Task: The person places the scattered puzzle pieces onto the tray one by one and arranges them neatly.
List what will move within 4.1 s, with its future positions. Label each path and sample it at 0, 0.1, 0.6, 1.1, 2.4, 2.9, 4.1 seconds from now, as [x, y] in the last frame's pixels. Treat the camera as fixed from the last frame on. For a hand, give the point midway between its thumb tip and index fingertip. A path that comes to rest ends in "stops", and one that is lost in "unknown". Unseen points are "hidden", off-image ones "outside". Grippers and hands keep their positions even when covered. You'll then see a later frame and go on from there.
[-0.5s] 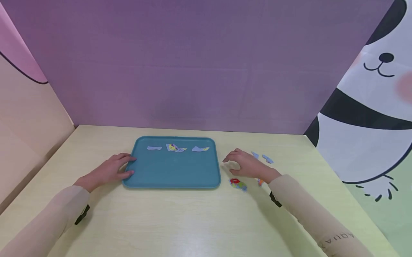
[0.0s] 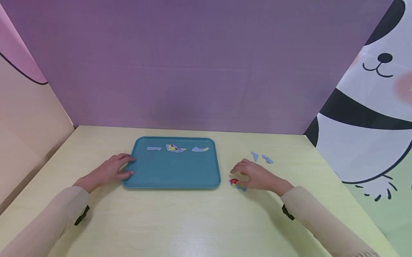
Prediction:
red, yellow and green puzzle piece: [236, 183] [236, 183] [237, 183] [238, 184] [238, 183] [236, 181] [210, 168]
right hand: [241, 176] [241, 178] [243, 183] [244, 183] [242, 182] [240, 180] [215, 168]

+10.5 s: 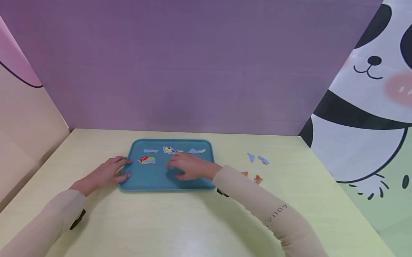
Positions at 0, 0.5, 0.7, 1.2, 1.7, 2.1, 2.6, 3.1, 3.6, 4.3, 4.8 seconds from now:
small orange puzzle piece: [245, 173] [245, 173] [245, 173] [245, 173] [245, 173] [245, 173] [243, 174] [243, 173] [242, 173] [241, 173] [237, 170]
right hand: [181, 171] [198, 175] [207, 176] [226, 173] [247, 171] [251, 172] [251, 173] [250, 173] [248, 174] [248, 174] [243, 170]

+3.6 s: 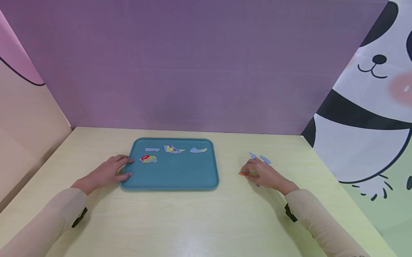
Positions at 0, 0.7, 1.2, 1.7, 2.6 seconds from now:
small orange puzzle piece: [243, 173] [243, 172] [239, 169] [229, 167] [198, 166]
right hand: [250, 173] [249, 173] [245, 169] [235, 167] [207, 167]

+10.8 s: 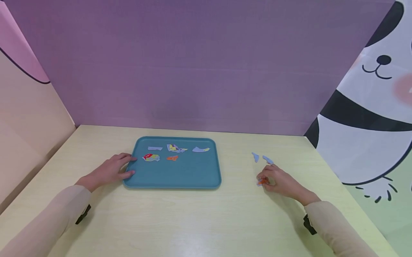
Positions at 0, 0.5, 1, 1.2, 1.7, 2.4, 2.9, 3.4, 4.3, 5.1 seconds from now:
orange puzzle piece with blue edge: [263, 182] [260, 177] [247, 172] [239, 169] [221, 165] [204, 158] [198, 157] stops
right hand: [266, 180] [263, 177] [251, 172] [243, 169] [226, 165] [211, 158] [205, 157] [202, 158] [203, 157] [217, 156]

